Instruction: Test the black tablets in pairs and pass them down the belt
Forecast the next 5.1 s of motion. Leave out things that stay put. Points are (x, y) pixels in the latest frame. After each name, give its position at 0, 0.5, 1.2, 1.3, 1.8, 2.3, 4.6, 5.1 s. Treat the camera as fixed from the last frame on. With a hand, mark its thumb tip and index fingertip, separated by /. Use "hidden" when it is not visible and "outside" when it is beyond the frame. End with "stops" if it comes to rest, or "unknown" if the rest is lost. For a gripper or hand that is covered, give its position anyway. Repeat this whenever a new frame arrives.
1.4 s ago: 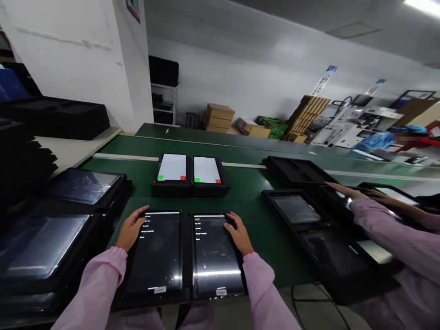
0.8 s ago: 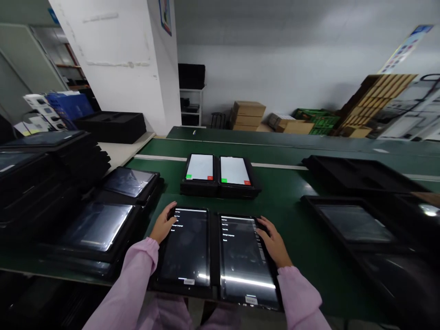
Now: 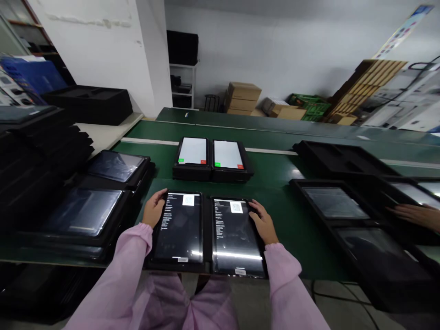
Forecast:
black foam tray with two tablets: (207, 233) (207, 233) (207, 233) (207, 233) (207, 233) (207, 233) (207, 149) (211, 144)
left hand: (166, 199)/(168, 189) (167, 202)/(168, 191) (168, 198)/(167, 190) (169, 197)/(167, 190) (166, 194)/(166, 188) (169, 203)/(167, 190) (163, 150)/(167, 151) unknown
right hand: (252, 211)/(250, 204) (250, 211)/(250, 206) (247, 205)/(249, 204) (247, 205)/(249, 203) (246, 203)/(248, 201) (246, 211)/(248, 203) (253, 154)/(248, 155) (257, 160)/(252, 156)

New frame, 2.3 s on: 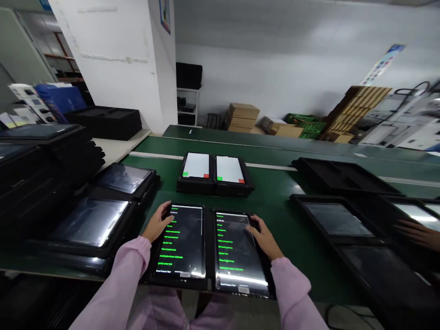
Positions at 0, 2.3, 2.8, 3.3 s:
black foam tray with two tablets: (209, 247) (210, 163) (215, 158) (214, 160)
left hand: (173, 215)/(171, 202) (170, 163)/(173, 165) unknown
right hand: (248, 225)/(250, 217) (253, 169)/(249, 170) (257, 174)/(252, 171) (252, 178)/(254, 173)

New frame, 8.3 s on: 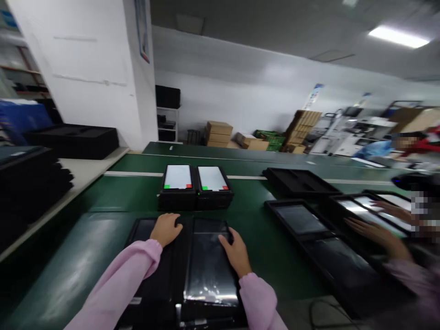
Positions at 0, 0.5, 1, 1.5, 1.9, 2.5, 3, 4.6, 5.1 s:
black tablet: (146, 257) (151, 257) (148, 252) (110, 227) (150, 267) (156, 277) (155, 262) stops
left hand: (177, 223)/(180, 216) (179, 221)/(181, 215) (163, 211)/(160, 213) (86, 192)/(87, 197) (120, 296)/(114, 275) (180, 229)/(187, 217) (132, 306)/(125, 259) (131, 313)/(128, 267) unknown
right hand: (221, 234)/(226, 226) (220, 234)/(225, 225) (220, 235)/(226, 227) (221, 235)/(225, 227) (221, 236)/(226, 229) (220, 238)/(227, 232) (228, 283)/(234, 258) (233, 301)/(239, 275) (226, 267)/(231, 247)

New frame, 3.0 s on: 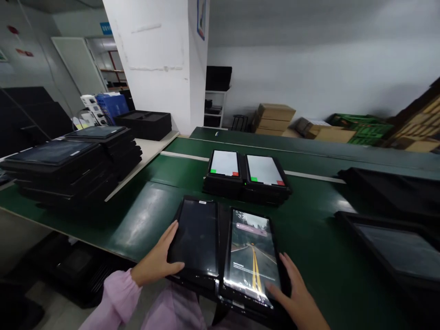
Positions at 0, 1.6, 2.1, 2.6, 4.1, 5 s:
right hand: (269, 275)/(278, 254) (275, 295)/(283, 273) (270, 260)/(277, 242) (273, 257)/(279, 245) (267, 276)/(265, 262) (273, 270)/(274, 253)

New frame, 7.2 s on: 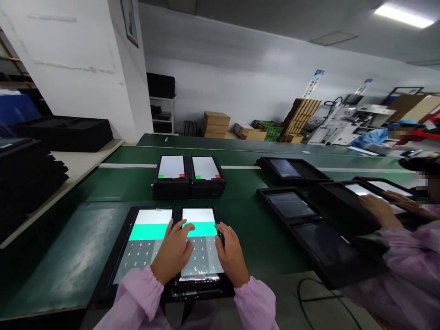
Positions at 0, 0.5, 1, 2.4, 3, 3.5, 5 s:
left hand: (186, 241)/(197, 230) (180, 253)/(191, 240) (121, 252)/(121, 237) (127, 255)/(139, 239) (122, 265)/(133, 249) (117, 265)/(127, 251) (130, 233)/(137, 223)
right hand: (218, 237)/(215, 227) (208, 243)/(204, 233) (213, 238)/(211, 228) (168, 246)/(161, 236) (161, 248)/(156, 239) (160, 249)/(156, 239) (221, 228)/(222, 222)

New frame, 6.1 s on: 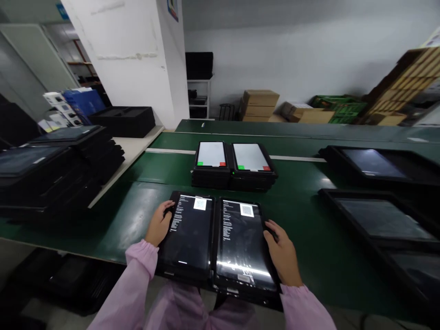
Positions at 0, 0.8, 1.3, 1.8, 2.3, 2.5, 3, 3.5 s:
right hand: (265, 229)/(263, 223) (264, 227)/(263, 223) (265, 224)/(262, 215) (263, 219)/(263, 212) (263, 213)/(260, 205) (261, 215)/(258, 208) (263, 217)/(262, 210) (257, 217)/(262, 208)

